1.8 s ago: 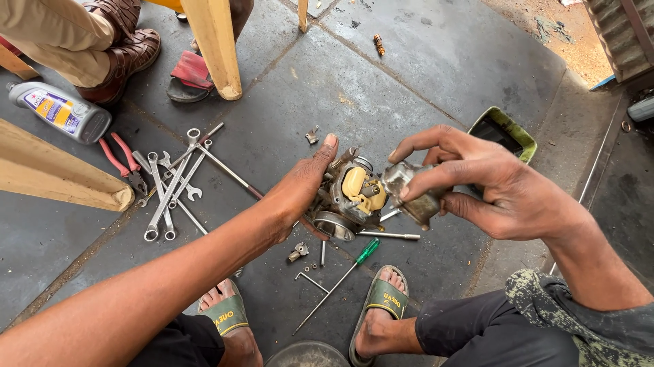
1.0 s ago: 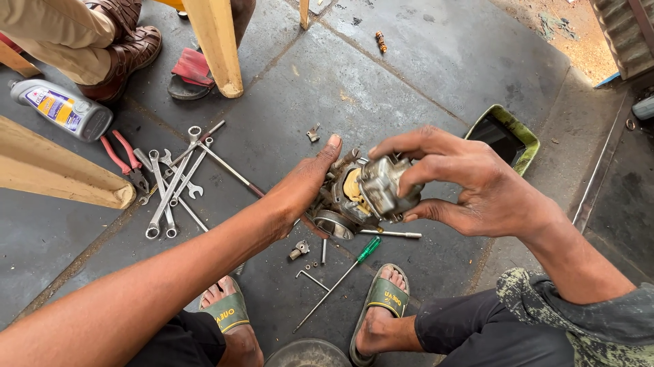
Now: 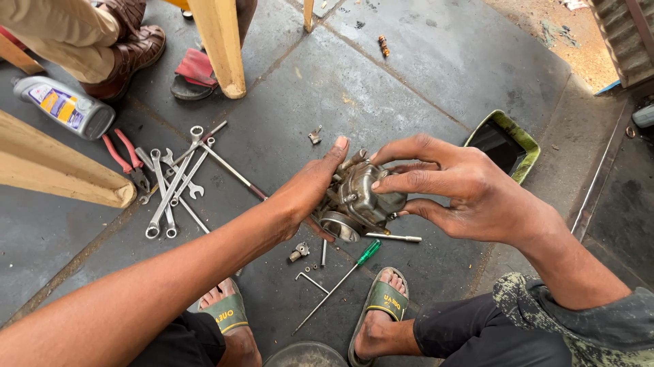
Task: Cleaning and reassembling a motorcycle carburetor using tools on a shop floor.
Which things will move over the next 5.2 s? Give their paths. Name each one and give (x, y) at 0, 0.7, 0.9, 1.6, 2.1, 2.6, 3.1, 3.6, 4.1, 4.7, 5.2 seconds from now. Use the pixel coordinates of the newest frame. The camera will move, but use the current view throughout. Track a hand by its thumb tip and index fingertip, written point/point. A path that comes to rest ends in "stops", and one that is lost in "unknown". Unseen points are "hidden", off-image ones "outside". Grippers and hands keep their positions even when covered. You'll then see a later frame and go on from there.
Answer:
metal carburetor body: (349, 199) (350, 194) (350, 182) (358, 157) (348, 156) (318, 136) (308, 140) (320, 157) (326, 156) stops
metal carburetor float bowl: (374, 195) (371, 192) (360, 182) (365, 177) (355, 170) (330, 145) (320, 142) (330, 157) (336, 160) stops
long green-handled screwdriver: (339, 283) (339, 283) (339, 283) (339, 283) (339, 283) (339, 283) (371, 215) hidden hidden hidden hidden
left hand: (342, 140)/(355, 175) (348, 166)/(361, 164) (337, 157)/(352, 155) (365, 206)/(334, 112) (356, 196)/(336, 129) (332, 172)/(304, 120) (327, 165)/(296, 120) (334, 179)/(305, 138) (340, 178)/(314, 139) stops
right hand: (405, 214)/(378, 191) (398, 210)/(376, 170) (391, 193)/(394, 144) (368, 218)/(377, 130) (373, 217)/(382, 123) (358, 225)/(370, 228) (365, 207)/(366, 220) (559, 31)/(554, 7) (513, 91)/(518, 70) (480, 91)/(498, 81) (426, 96)/(427, 81)

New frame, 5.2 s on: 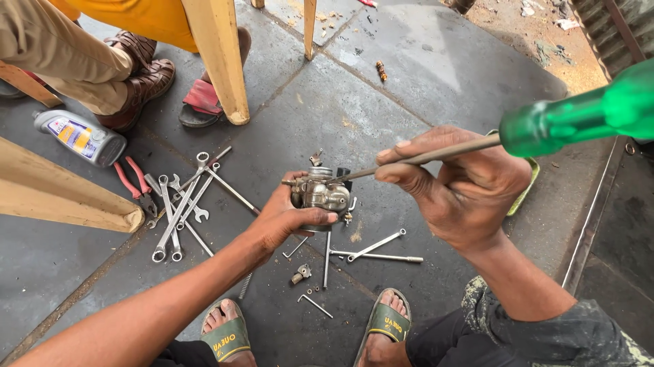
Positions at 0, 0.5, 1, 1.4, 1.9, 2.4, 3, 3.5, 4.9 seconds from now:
left hand: (331, 219)/(310, 178) (332, 218)/(310, 179) (334, 218)/(312, 179) (333, 218)/(313, 179) (332, 217)/(312, 177) (333, 217)/(312, 178) (333, 216)/(312, 177) (333, 217)/(313, 178) (322, 180)/(314, 179)
right hand: (395, 158)/(397, 144) (381, 151)/(384, 137) (374, 151)/(374, 133) (380, 150)/(381, 132) (388, 141)/(386, 122) (394, 144)/(386, 115) (387, 149)/(388, 133) (389, 138)/(387, 123) (392, 172)/(393, 162)

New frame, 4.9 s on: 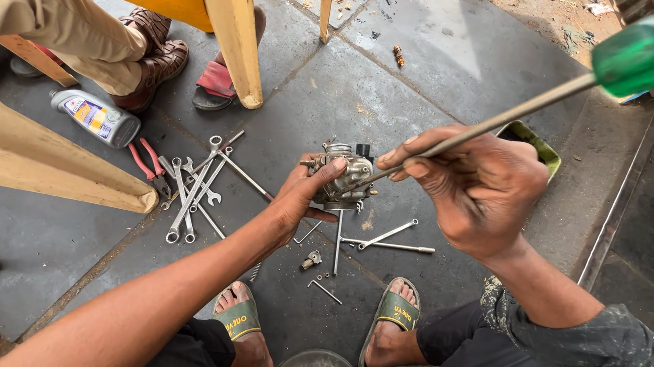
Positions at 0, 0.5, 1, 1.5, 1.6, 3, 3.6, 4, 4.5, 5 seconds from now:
long green-handled screwdriver: (521, 110) (496, 89) (471, 69) (450, 68) (449, 64) (479, 70) (433, 64) (440, 60) stops
left hand: (337, 163)/(328, 162) (342, 165)/(331, 164) (339, 160)/(330, 165) (338, 157)/(332, 166) (339, 156)/(333, 166) (338, 150)/(330, 156) stops
right hand: (416, 152)/(416, 141) (395, 148)/(401, 135) (396, 141)/(397, 123) (371, 140)/(375, 127) (366, 143)/(373, 130) (378, 140)/(369, 119) (362, 144)/(361, 127) (368, 142)/(367, 124) (370, 141)/(371, 123) (364, 136)/(372, 127)

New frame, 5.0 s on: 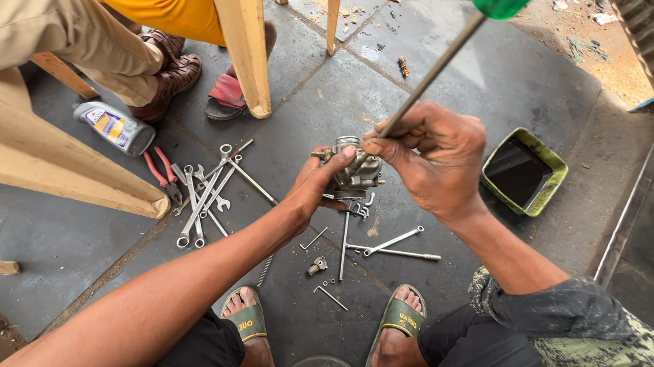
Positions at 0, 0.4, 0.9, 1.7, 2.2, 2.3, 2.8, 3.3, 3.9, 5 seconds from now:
long green-handled screwdriver: (439, 66) (511, 71) (519, 70) (492, 68) (490, 66) (477, 68) (476, 67) (484, 67) (472, 67) (475, 65)
right hand: (373, 138)/(379, 129) (432, 115)/(439, 103) (432, 124)/(439, 113) (425, 118)/(422, 102) (428, 112)/(429, 102) (425, 111)/(426, 101) (426, 112)/(420, 99) (408, 132)/(402, 120) (421, 113)/(414, 98) (427, 106)/(436, 103)

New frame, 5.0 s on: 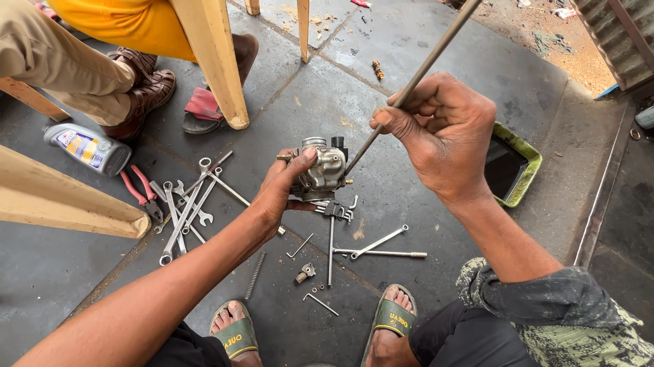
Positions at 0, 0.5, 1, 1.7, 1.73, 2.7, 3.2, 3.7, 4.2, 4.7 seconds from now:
metal carburetor body: (318, 169) (308, 145) (291, 135) (292, 134) (291, 132) (303, 135) (293, 180) (282, 176) (276, 174) (264, 171)
metal carburetor float bowl: (328, 166) (322, 152) (299, 150) (297, 151) (297, 149) (316, 150) (304, 190) (294, 188) (288, 185) (278, 182)
long green-handled screwdriver: (425, 66) (318, 80) (291, 103) (286, 134) (294, 130) (454, 259) (403, 300) (372, 305) (375, 290) (361, 276)
left hand: (307, 152)/(309, 157) (298, 148)/(290, 129) (270, 119)/(260, 117) (264, 124)/(280, 118) (262, 122)/(282, 117) (299, 127)/(298, 120) (283, 171)/(289, 161) (275, 169)/(273, 158) (270, 168)/(265, 160) (262, 166)/(249, 157)
right hand: (384, 108)/(393, 104) (347, 132)/(338, 129) (322, 154)/(310, 139) (326, 164)/(315, 153) (329, 162)/(318, 153) (452, 255)/(412, 217) (379, 295)/(380, 282) (375, 330)/(348, 276) (381, 334)/(347, 274) (387, 326)/(364, 273)

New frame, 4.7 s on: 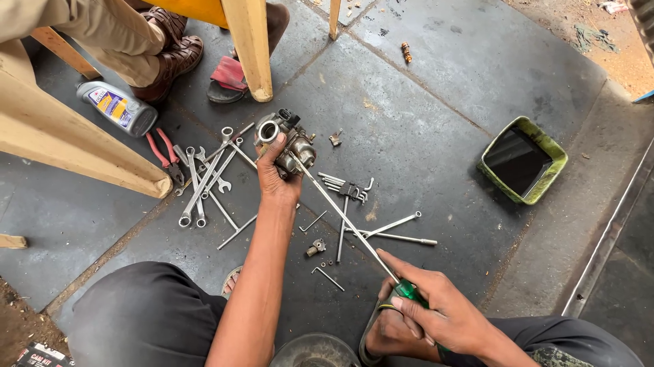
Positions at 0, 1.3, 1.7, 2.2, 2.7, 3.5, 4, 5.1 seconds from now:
long green-handled screwdriver: (373, 252) (385, 235) (386, 250) (390, 236) (377, 243) (387, 237) (400, 232) (382, 243)
left hand: (284, 137)/(271, 127) (287, 138)/(262, 124) (290, 140)/(257, 123) (286, 138)/(258, 130) (292, 140)/(257, 123) (289, 136)/(262, 131) (293, 135)/(271, 133) (300, 145)/(268, 135)
right hand: (395, 301)/(376, 249) (428, 282)/(419, 256) (424, 283)/(411, 268) (428, 281)/(427, 253) (413, 292)/(405, 261) (429, 285)/(432, 265) (447, 275)/(439, 260) (418, 293)/(412, 269)

